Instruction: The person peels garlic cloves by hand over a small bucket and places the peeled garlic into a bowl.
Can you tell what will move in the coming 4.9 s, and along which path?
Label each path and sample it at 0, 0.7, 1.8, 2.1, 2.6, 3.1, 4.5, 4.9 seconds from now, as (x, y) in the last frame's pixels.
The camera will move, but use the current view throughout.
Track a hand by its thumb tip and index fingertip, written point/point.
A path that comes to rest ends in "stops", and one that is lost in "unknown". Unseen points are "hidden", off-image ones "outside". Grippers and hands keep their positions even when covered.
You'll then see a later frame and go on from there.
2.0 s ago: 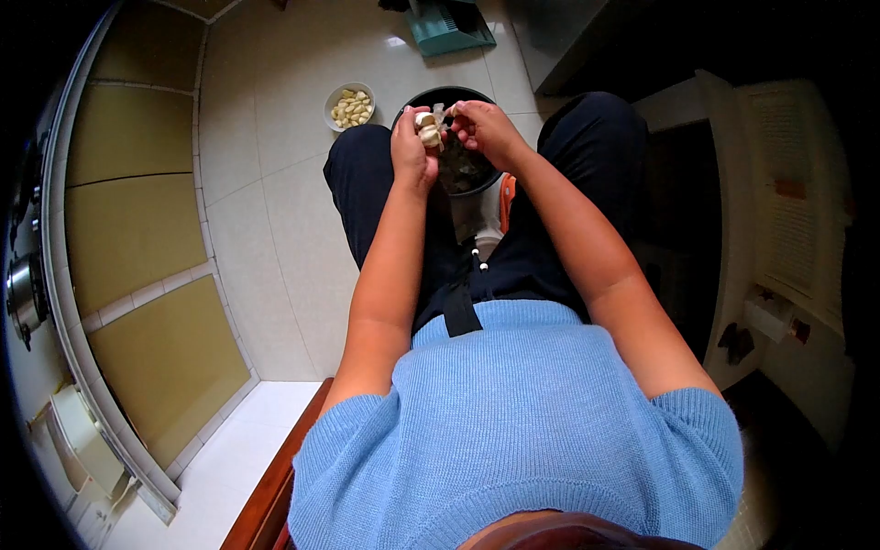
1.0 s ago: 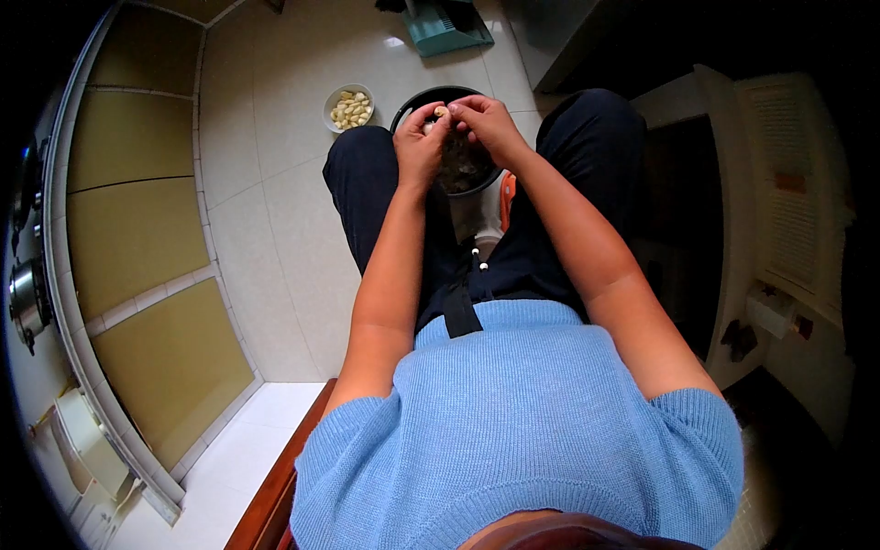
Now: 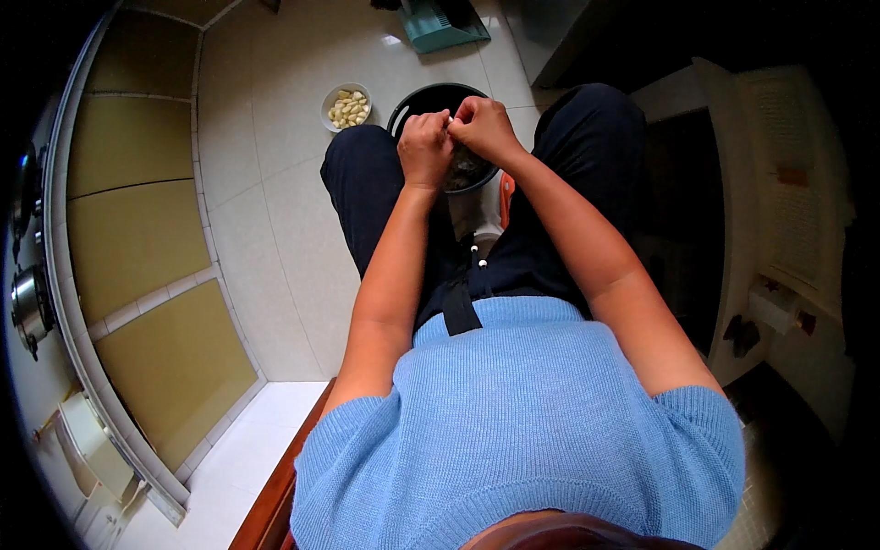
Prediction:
garlic clove: (450, 120) (437, 111) (442, 112) (445, 112) (441, 109) (431, 111) (434, 108) (439, 111)
left hand: (449, 125)/(449, 114) (443, 116)/(435, 104) (442, 118)/(437, 110) (443, 120)/(438, 111) (439, 111)/(441, 102) (431, 112)/(435, 101) (434, 112)/(437, 98) (440, 114)/(445, 103)
right hand: (453, 121)/(462, 119) (459, 109)/(466, 111) (449, 110)/(448, 113) (451, 111)/(451, 113) (449, 109)/(457, 110) (460, 102)/(463, 102) (449, 111)/(450, 108) (453, 114)/(459, 112)

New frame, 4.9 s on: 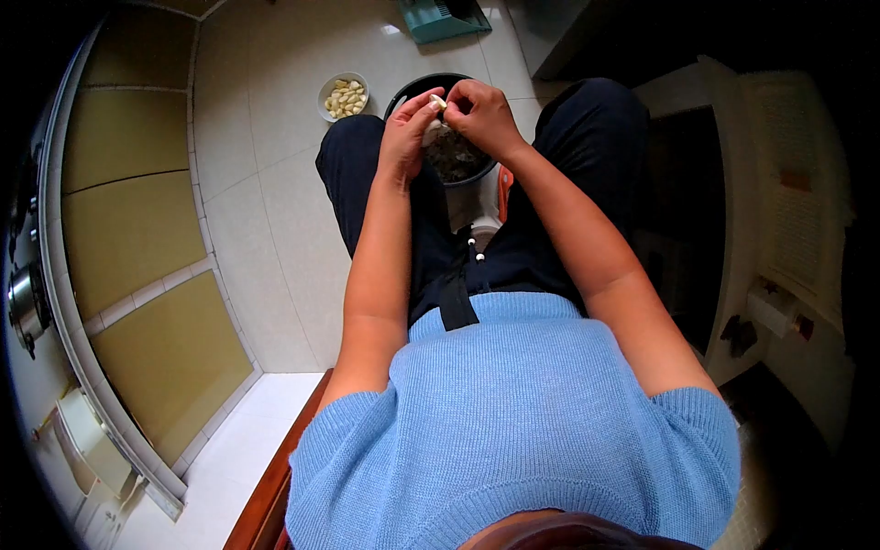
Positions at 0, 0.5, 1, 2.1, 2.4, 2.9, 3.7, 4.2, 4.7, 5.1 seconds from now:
partial garlic bulb: (433, 128) (435, 125) hidden (413, 114) (414, 114) (411, 116) (411, 116) (411, 117) (413, 120) hidden
left hand: (438, 104)/(444, 94) (440, 105)/(451, 96) (443, 106)/(452, 96) (433, 99)/(433, 89) (432, 101)/(432, 96) (431, 103)/(431, 100) (431, 104)/(432, 103) (431, 107)/(430, 107) (433, 112)/(434, 115) (432, 105)/(432, 106)
right hand: (451, 105)/(458, 103) (451, 99)/(459, 97) (457, 96)/(461, 94) (442, 93)/(440, 92) (442, 97)/(442, 95) (442, 100)/(439, 97) (442, 101)/(439, 98) stops

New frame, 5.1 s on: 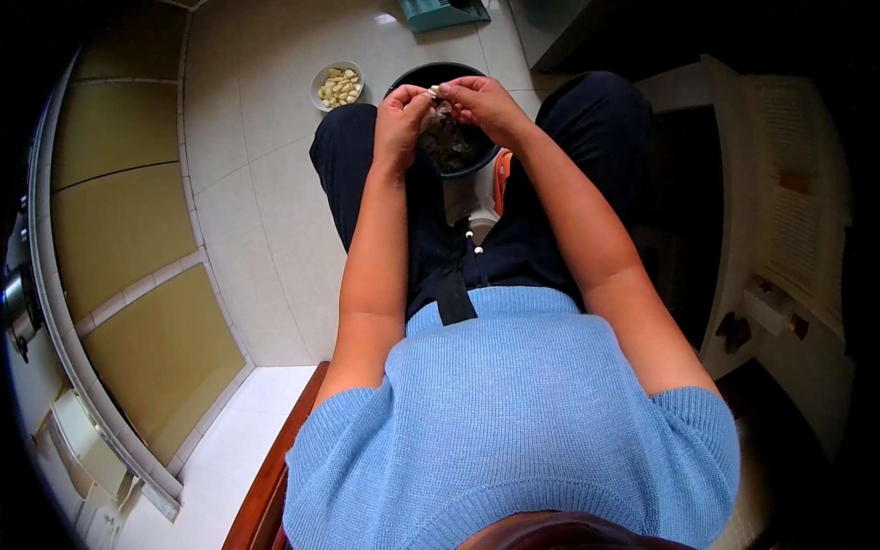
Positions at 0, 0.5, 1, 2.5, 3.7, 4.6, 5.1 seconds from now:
left hand: (432, 95)/(433, 95) (430, 92)/(433, 94) (441, 89)/(439, 77) (433, 88)/(439, 74) (434, 87)/(442, 80) stops

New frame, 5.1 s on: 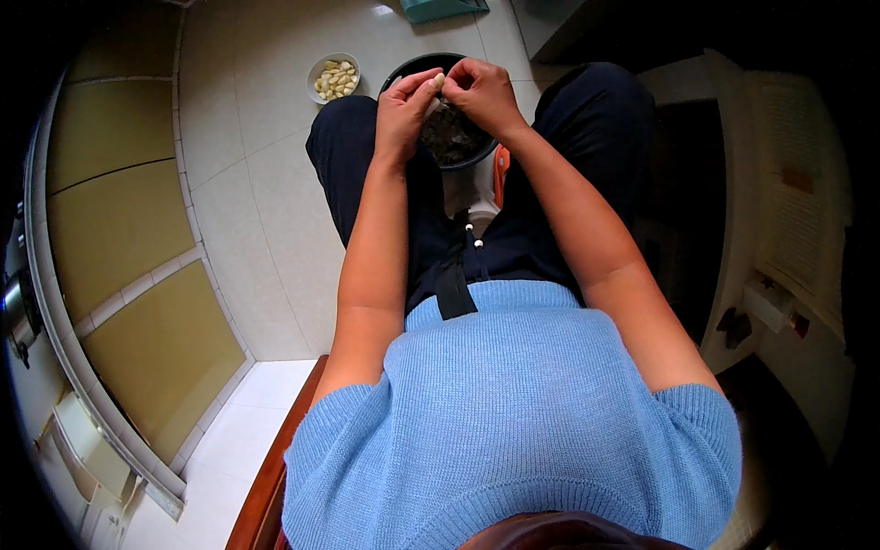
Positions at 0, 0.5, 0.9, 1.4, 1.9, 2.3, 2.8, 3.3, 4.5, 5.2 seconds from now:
left hand: (439, 81)/(443, 72) (436, 81)/(442, 69) (436, 81)/(439, 71) (427, 76)/(430, 62) (441, 82)/(438, 64) (424, 78)/(430, 63) (420, 71)/(419, 66) (430, 75)/(426, 70) stops

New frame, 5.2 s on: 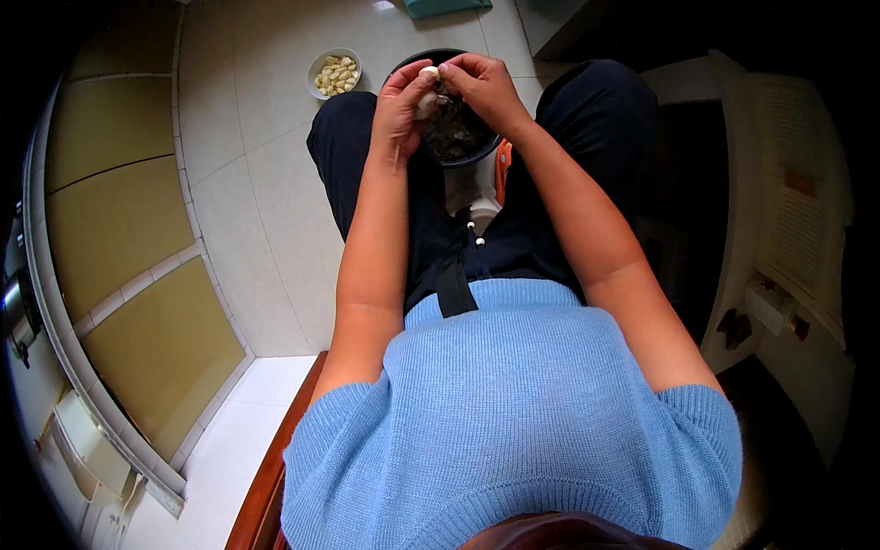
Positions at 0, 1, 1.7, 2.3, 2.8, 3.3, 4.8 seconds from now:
garlic clove: (429, 73) (436, 74) (424, 67) (432, 67) (469, 75) hidden hidden
left hand: (428, 73)/(429, 63) (436, 78)/(439, 66) (427, 71)/(427, 56) (427, 71)/(430, 58) (397, 70)/(425, 62) (407, 67)/(438, 69) (409, 72)/(429, 79)
right hand: (444, 70)/(441, 72) (442, 77)/(446, 82) (458, 78)/(465, 77) (451, 61)/(443, 63) (468, 54)/(462, 54) (429, 79)/(444, 77) (451, 74)/(437, 85)

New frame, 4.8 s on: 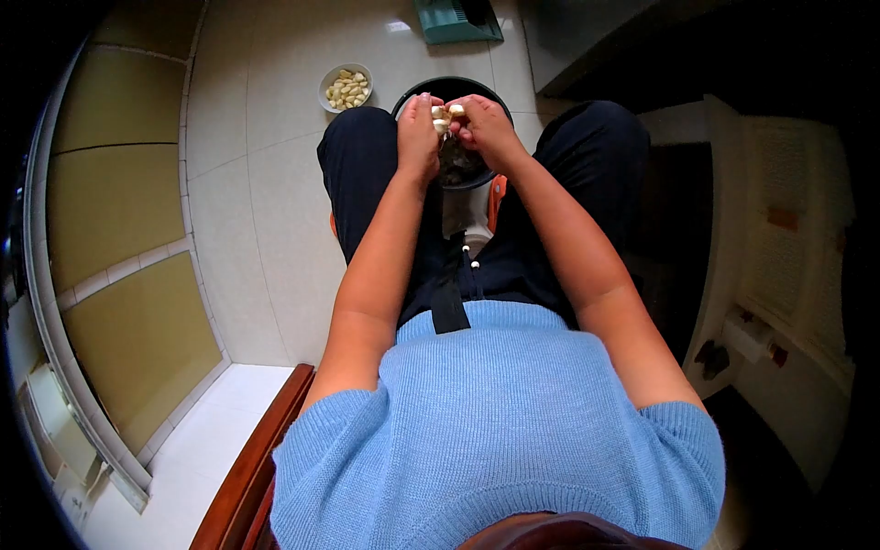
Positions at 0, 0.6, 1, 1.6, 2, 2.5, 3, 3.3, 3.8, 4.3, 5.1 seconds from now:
partial garlic bulb: (440, 121) (434, 116) (426, 112) (431, 111) (431, 113) (435, 118) (437, 124) (433, 117) (434, 116) (438, 117) (416, 111)
left hand: (426, 95)/(444, 104) (421, 92)/(435, 92) (438, 97)/(441, 88) (454, 104)/(453, 91) (450, 105)/(451, 100) (453, 110)/(450, 107) (454, 116)/(446, 116) (451, 108)/(446, 109) (454, 107)/(450, 105) (456, 109)/(453, 107) (435, 99)/(430, 100)

